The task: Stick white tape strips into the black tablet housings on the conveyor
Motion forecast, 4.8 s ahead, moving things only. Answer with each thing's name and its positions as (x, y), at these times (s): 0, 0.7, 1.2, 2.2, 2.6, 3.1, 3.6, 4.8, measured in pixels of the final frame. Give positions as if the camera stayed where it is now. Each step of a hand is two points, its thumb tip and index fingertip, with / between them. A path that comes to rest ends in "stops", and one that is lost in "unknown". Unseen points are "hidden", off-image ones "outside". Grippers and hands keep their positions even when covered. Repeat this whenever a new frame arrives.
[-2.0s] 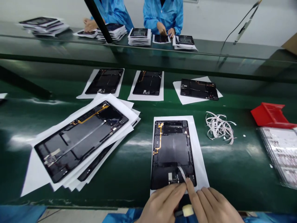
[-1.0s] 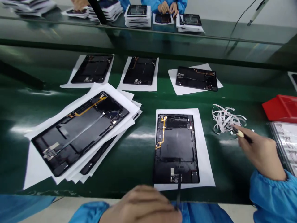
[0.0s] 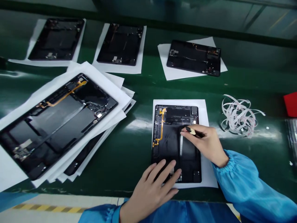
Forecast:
black tweezers with cream grip: (193, 132) (189, 131) (184, 130) (183, 130) (204, 122) (219, 129) (217, 128) (215, 129)
left hand: (178, 187)/(180, 172) (179, 189)/(181, 171) (179, 188)/(183, 172) (182, 193)/(182, 164) (182, 149)/(183, 129) (187, 121)/(189, 115) (192, 122)/(195, 120) (186, 123)/(189, 124)
right hand: (182, 132)/(182, 132) (182, 131)/(177, 128) (188, 130)/(180, 128) (187, 129)/(180, 122) (200, 120)/(196, 117) (204, 125)/(204, 122) (202, 125)/(201, 125) (199, 124)/(198, 125)

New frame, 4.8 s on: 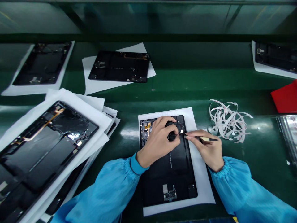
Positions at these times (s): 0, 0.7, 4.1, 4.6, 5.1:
black tweezers with cream grip: (203, 139) (205, 137) hidden (220, 153) (210, 154)
black tablet housing: (120, 67) (120, 67) hidden (180, 159) (175, 174)
white liner sheet: (118, 68) (118, 68) hidden (176, 165) (175, 169)

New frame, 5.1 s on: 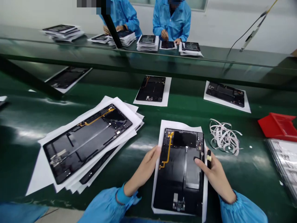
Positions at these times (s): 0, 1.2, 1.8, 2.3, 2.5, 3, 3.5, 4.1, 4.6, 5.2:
black tweezers with cream grip: (209, 159) (214, 155) (212, 154) (213, 155) (215, 154) (226, 151) (184, 152) (197, 216) (193, 208) (192, 208)
left hand: (165, 147)/(170, 145) (188, 151)/(190, 153) (188, 152)/(190, 153) (188, 151)/(189, 153) (188, 151)/(189, 154) (188, 148)/(190, 146) (177, 181)/(180, 183) (186, 194)/(189, 199) (182, 196)/(196, 194) (174, 199)/(187, 188)
right hand: (196, 158)/(198, 144) (202, 153)/(202, 154) (199, 152)/(199, 152) (200, 152)/(199, 153) (202, 152)/(202, 152) (222, 146)/(211, 150) (185, 154)/(184, 154) (201, 203)/(186, 189) (202, 201)/(188, 186) (199, 200)/(187, 185)

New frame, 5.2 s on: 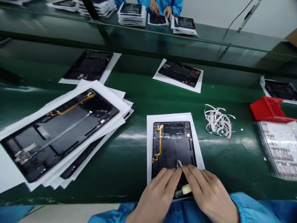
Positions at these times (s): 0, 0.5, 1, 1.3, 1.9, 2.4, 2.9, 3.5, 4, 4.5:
black tweezers with cream grip: (186, 190) (201, 155) (244, 131) (195, 152) (189, 141) (184, 145) (183, 146) (181, 145) stops
white tape backing strip: (180, 164) (187, 168) hidden hidden hidden hidden hidden hidden hidden hidden
right hand: (194, 182)/(182, 169) (203, 152)/(197, 152) (240, 130)/(236, 122) (185, 154)/(183, 137) (178, 144)/(177, 142) (181, 143)/(176, 144) (181, 143)/(175, 144) (185, 145)/(176, 142) (185, 144)/(175, 142) (183, 143)/(175, 139)

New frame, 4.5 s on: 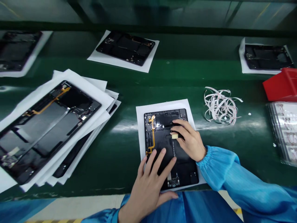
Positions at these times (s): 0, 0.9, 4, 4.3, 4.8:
black tweezers with cream grip: (175, 136) (186, 134) hidden (195, 143) (204, 128)
black tablet housing: (125, 48) (125, 48) (154, 150) (161, 151) (163, 149)
white liner sheet: (124, 51) (124, 51) (162, 146) (168, 146) (170, 147)
left hand: (179, 195)/(175, 159) (176, 151)/(171, 131) (158, 76)/(156, 78) (126, 86)/(138, 86) (180, 123)/(183, 120)
right hand: (179, 134)/(170, 130) (181, 128)/(179, 125) (183, 138)/(180, 134) (180, 146)/(178, 142) (196, 124)/(188, 126)

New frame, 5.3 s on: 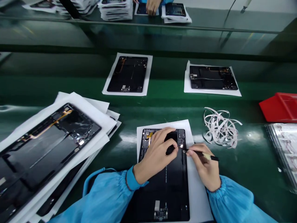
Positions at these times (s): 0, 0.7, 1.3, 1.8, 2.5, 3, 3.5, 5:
black tweezers with cream grip: (205, 155) (207, 152) (202, 153) (207, 155) (219, 143) (169, 143) hidden (252, 147)
left hand: (174, 148)/(176, 150) (174, 147)/(175, 150) (174, 147)/(176, 148) (174, 146)/(176, 147) (164, 146)/(170, 137) (154, 203)/(160, 200) outside/(171, 215) unknown
right hand: (190, 150)/(188, 151) (191, 148)/(191, 147) (187, 150)/(185, 150) (191, 151)/(189, 150) (207, 140)/(195, 138) (168, 148)/(168, 146) unknown

